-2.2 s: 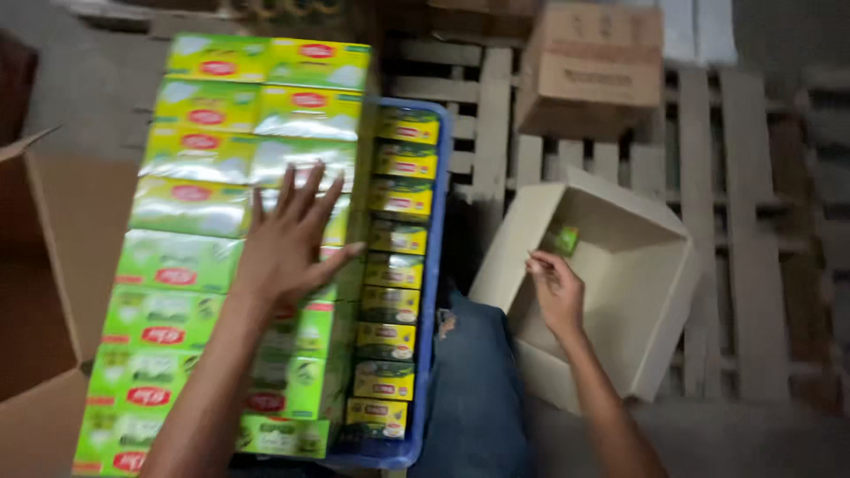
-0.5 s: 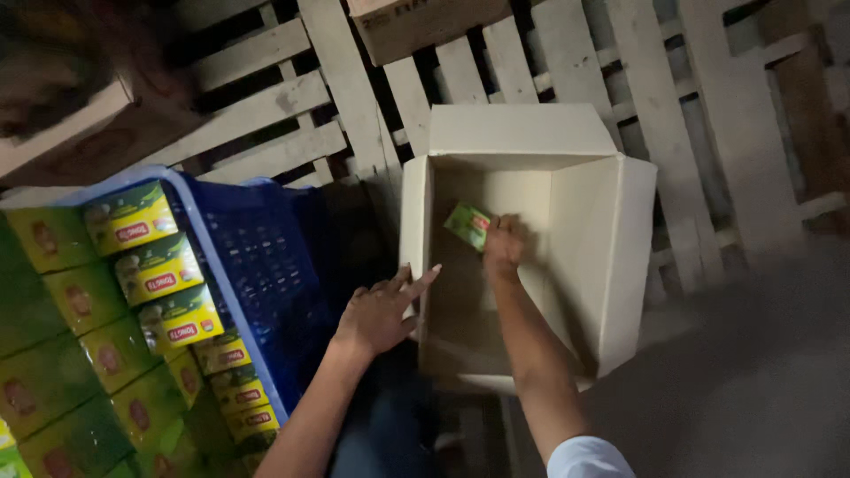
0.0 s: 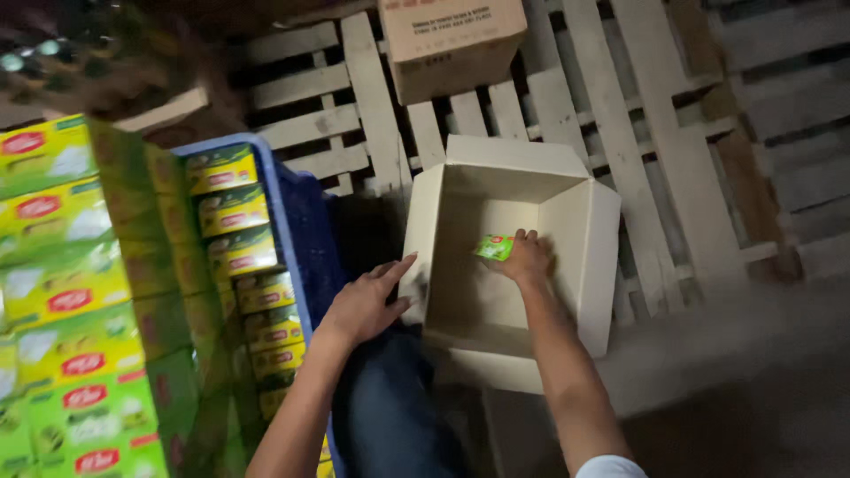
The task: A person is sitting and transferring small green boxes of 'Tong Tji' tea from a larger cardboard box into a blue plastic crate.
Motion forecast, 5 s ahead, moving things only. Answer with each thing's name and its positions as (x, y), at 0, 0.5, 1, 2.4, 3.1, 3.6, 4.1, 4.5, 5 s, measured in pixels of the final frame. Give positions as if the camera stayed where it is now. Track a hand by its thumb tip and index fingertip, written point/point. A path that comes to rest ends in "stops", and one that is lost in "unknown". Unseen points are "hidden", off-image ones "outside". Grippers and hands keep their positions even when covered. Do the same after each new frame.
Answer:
small green tea box: (495, 248) (472, 221) outside outside outside outside stops
left hand: (409, 302)/(415, 256) (367, 382)/(366, 325) outside outside outside outside outside outside outside/(4, 455)
right hand: (490, 268)/(517, 239) (463, 256)/(503, 219) outside/(271, 429) outside outside outside outside outside outside/(71, 425)

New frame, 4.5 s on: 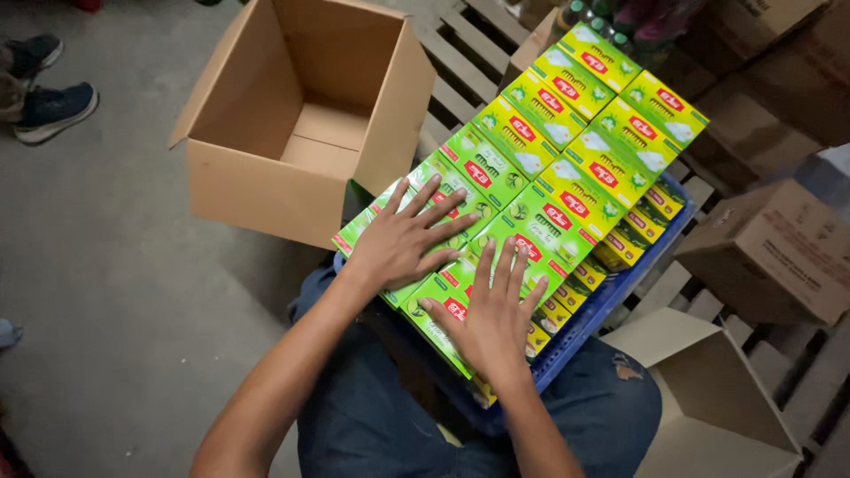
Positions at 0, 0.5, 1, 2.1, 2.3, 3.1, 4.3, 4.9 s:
left hand: (462, 255)/(476, 217) (476, 243)/(482, 192) (489, 239)/(493, 189) (494, 270)/(500, 224) (497, 269)/(502, 224) (495, 269)/(506, 235) (484, 219)/(492, 183) (483, 221)/(491, 186)
right hand: (420, 304)/(488, 245) (449, 261)/(521, 220) (573, 271)/(602, 251) (543, 327)/(565, 288) (532, 332)/(546, 297) (543, 299)/(520, 268) (454, 245)/(517, 210) (471, 254)/(520, 212)

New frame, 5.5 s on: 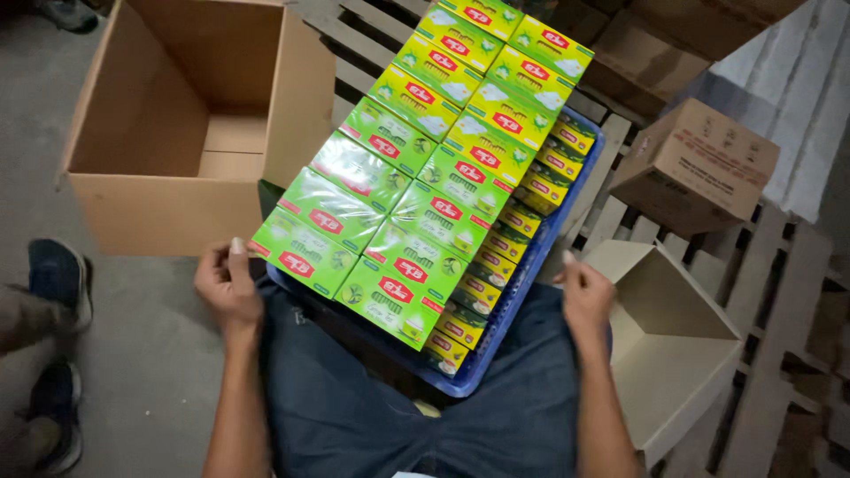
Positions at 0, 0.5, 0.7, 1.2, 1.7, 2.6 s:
left hand: (235, 243)/(257, 252) (271, 274)/(265, 260) (281, 278)/(272, 265) stops
right hand: (563, 258)/(562, 275) (509, 276)/(515, 260) stops

